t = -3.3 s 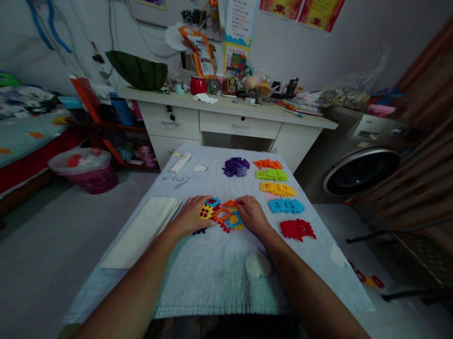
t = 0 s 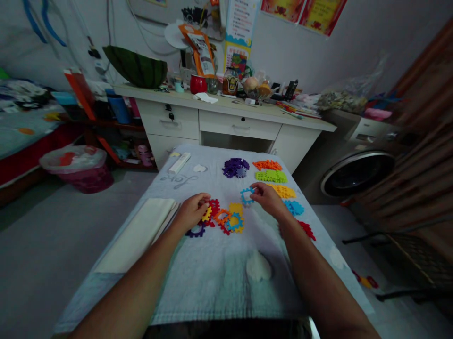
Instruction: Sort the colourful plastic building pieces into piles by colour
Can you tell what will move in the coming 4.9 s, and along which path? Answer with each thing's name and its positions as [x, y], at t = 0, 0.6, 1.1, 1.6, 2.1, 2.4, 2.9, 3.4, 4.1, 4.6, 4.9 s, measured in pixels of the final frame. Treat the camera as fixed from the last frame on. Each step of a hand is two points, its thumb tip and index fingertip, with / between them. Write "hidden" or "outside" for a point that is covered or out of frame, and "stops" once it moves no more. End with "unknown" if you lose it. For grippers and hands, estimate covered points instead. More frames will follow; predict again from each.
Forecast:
blue plastic frame piece: [247, 197] [273, 207] hidden hidden hidden hidden hidden hidden hidden hidden hidden
blue plastic frame piece: [234, 221] [234, 221] [233, 223] [245, 208] [247, 213] [249, 211] [289, 204] [289, 206] hidden hidden hidden
orange plastic frame piece: [223, 218] [223, 218] [223, 218] [223, 218] [223, 218] [223, 218] [223, 218] [223, 218] [223, 218] [230, 212] [237, 209]
left hand: [207, 205]/[211, 199] [206, 209]/[208, 204] [209, 226]/[209, 203] [211, 218]/[211, 201] [213, 218]/[210, 202] [211, 217]/[209, 201] [211, 214]/[208, 200] [210, 215]/[208, 200] [211, 217]/[211, 201] [206, 216]/[210, 200] [211, 217]/[213, 202]
right hand: [251, 198]/[249, 190] [275, 205]/[274, 199] [235, 230]/[230, 217] [249, 208]/[245, 214] [251, 219]/[249, 202] [256, 217]/[250, 204] [296, 210]/[288, 198] [299, 211]/[287, 205] [257, 210]/[253, 203] [233, 221]/[230, 210] [242, 215]/[238, 206]

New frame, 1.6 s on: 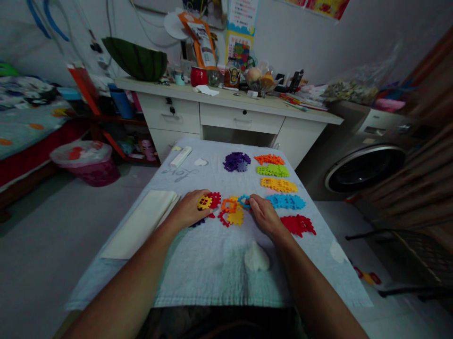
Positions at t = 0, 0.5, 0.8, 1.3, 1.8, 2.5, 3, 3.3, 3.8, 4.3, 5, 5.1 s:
blue plastic frame piece: [245, 202] [248, 206] [249, 205] [291, 198] [291, 200] hidden hidden hidden hidden hidden hidden hidden
orange plastic frame piece: [229, 205] [229, 205] [229, 205] [229, 205] [229, 205] [229, 205] [228, 205] [236, 202] [275, 160] [273, 156] stops
yellow window piece: [205, 202] [205, 202] [204, 201] [204, 200] [204, 200] [205, 201] [208, 201] [210, 201] [214, 202] stops
right hand: [249, 201]/[245, 207] [251, 212]/[249, 196] [256, 211]/[250, 197] [297, 204]/[289, 192] [300, 205]/[289, 199] [256, 203]/[253, 196] [232, 213]/[230, 203] [241, 208]/[237, 199] [274, 166]/[274, 162] [275, 158]/[276, 157] stops

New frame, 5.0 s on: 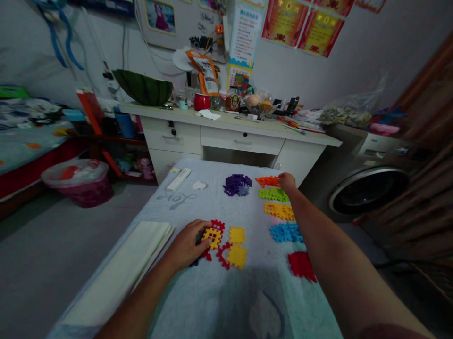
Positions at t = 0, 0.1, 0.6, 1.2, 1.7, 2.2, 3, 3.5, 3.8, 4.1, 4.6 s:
solid yellow square piece: [237, 255] [237, 255] [237, 255] [238, 252] [245, 246] [253, 236] [252, 245] [279, 208] [283, 210] hidden hidden
solid yellow square piece: [237, 234] [237, 234] [237, 234] [237, 234] [237, 234] [237, 234] [237, 234] [237, 234] [237, 234] [237, 234] [241, 225]
right hand: [280, 181]/[278, 178] [279, 181]/[278, 178] [285, 182]/[282, 176] [234, 264]/[231, 231] [245, 255]/[236, 240] [261, 242]/[252, 231] [264, 251]/[244, 236] [282, 216]/[277, 202] [286, 211]/[282, 199] [249, 232]/[246, 218] [244, 226]/[239, 230]

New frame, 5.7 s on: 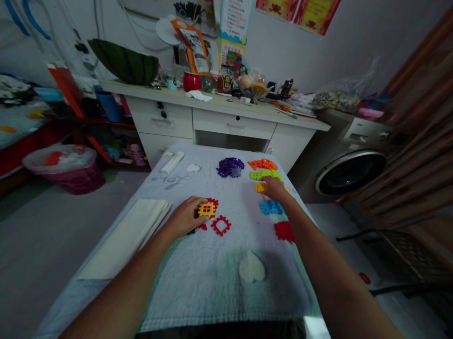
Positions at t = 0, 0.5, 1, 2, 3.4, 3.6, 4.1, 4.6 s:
yellow window piece: [206, 209] [206, 206] [222, 202] [281, 189] hidden hidden hidden hidden
red square frame piece: [221, 225] [221, 225] [221, 225] [221, 225] [297, 224] [296, 228] hidden hidden
red square plastic piece: hidden [202, 211] [204, 209] [206, 209] [211, 213] [213, 213] [217, 213] [225, 213]
left hand: [207, 217]/[209, 203] [206, 214]/[206, 198] [211, 216]/[211, 197] [207, 214]/[207, 201] [212, 227]/[213, 211] [212, 226]/[214, 208] [199, 208]/[201, 201] [192, 240]/[199, 222]
right hand: [264, 191]/[260, 181] [211, 217]/[208, 203] [229, 208]/[225, 195] [283, 190]/[280, 180] [302, 234]/[291, 214] [304, 233]/[293, 214] [223, 226]/[218, 209] [232, 220]/[223, 205]

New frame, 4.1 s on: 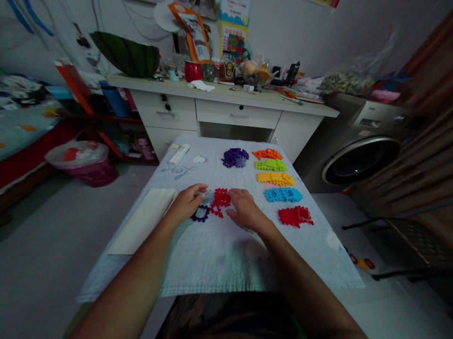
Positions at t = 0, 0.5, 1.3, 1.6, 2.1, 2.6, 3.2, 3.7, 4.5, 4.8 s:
red square plastic piece: [223, 200] [231, 200] [298, 213] hidden hidden hidden hidden hidden hidden hidden
red triangle piece: [217, 210] [217, 210] [217, 210] [217, 210] [215, 209] [226, 213] [279, 209] [302, 213] hidden hidden
red window piece: [221, 194] [221, 194] [221, 194] [221, 194] [221, 194] [221, 194] [221, 194] [221, 194] [222, 196] [255, 202]
purple plastic frame piece: [200, 214] [201, 212] [212, 200] [210, 198] [202, 193] [201, 195] [206, 197] stops
left hand: [206, 195]/[208, 189] [201, 223]/[207, 208] [212, 208]/[209, 195] [211, 204]/[208, 191] [207, 201]/[206, 189] [207, 201]/[206, 191] [207, 202]/[207, 193] stops
right hand: [229, 211]/[224, 196] [238, 206]/[228, 193] [304, 219]/[291, 204] [261, 216]/[253, 203] [221, 214]/[216, 209] [233, 214]/[228, 202] [281, 213]/[278, 204] [303, 208]/[305, 205] [223, 202]/[221, 194] [258, 206]/[249, 197]

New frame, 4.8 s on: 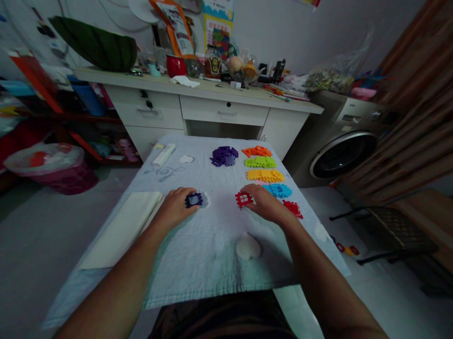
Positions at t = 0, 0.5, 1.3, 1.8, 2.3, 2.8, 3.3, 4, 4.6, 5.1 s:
red window piece: [245, 200] [279, 207] hidden hidden hidden hidden hidden hidden hidden hidden
purple plastic frame piece: [194, 200] [194, 200] [195, 198] [224, 161] [232, 151] hidden hidden hidden hidden hidden
pile of red plastic pieces: [292, 209] [292, 209] [292, 209] [292, 209] [292, 209] [292, 209] [292, 209] [285, 214] [277, 218] [232, 192]
left hand: [197, 206]/[196, 194] [197, 205]/[197, 194] [185, 200]/[192, 185] [189, 197]/[191, 185] [191, 197]/[193, 187] [191, 197]/[194, 189] [195, 201]/[198, 194] [249, 243]/[256, 217] [270, 231]/[269, 204] [234, 202]/[229, 181]
right hand: [247, 203]/[239, 195] [283, 213]/[276, 205] [198, 206]/[193, 194] [224, 160]/[222, 159] [234, 147]/[234, 146] [239, 149]/[238, 148] [291, 189]/[287, 188] [278, 207]/[279, 202] [265, 206]/[263, 208] [230, 182]/[230, 187]

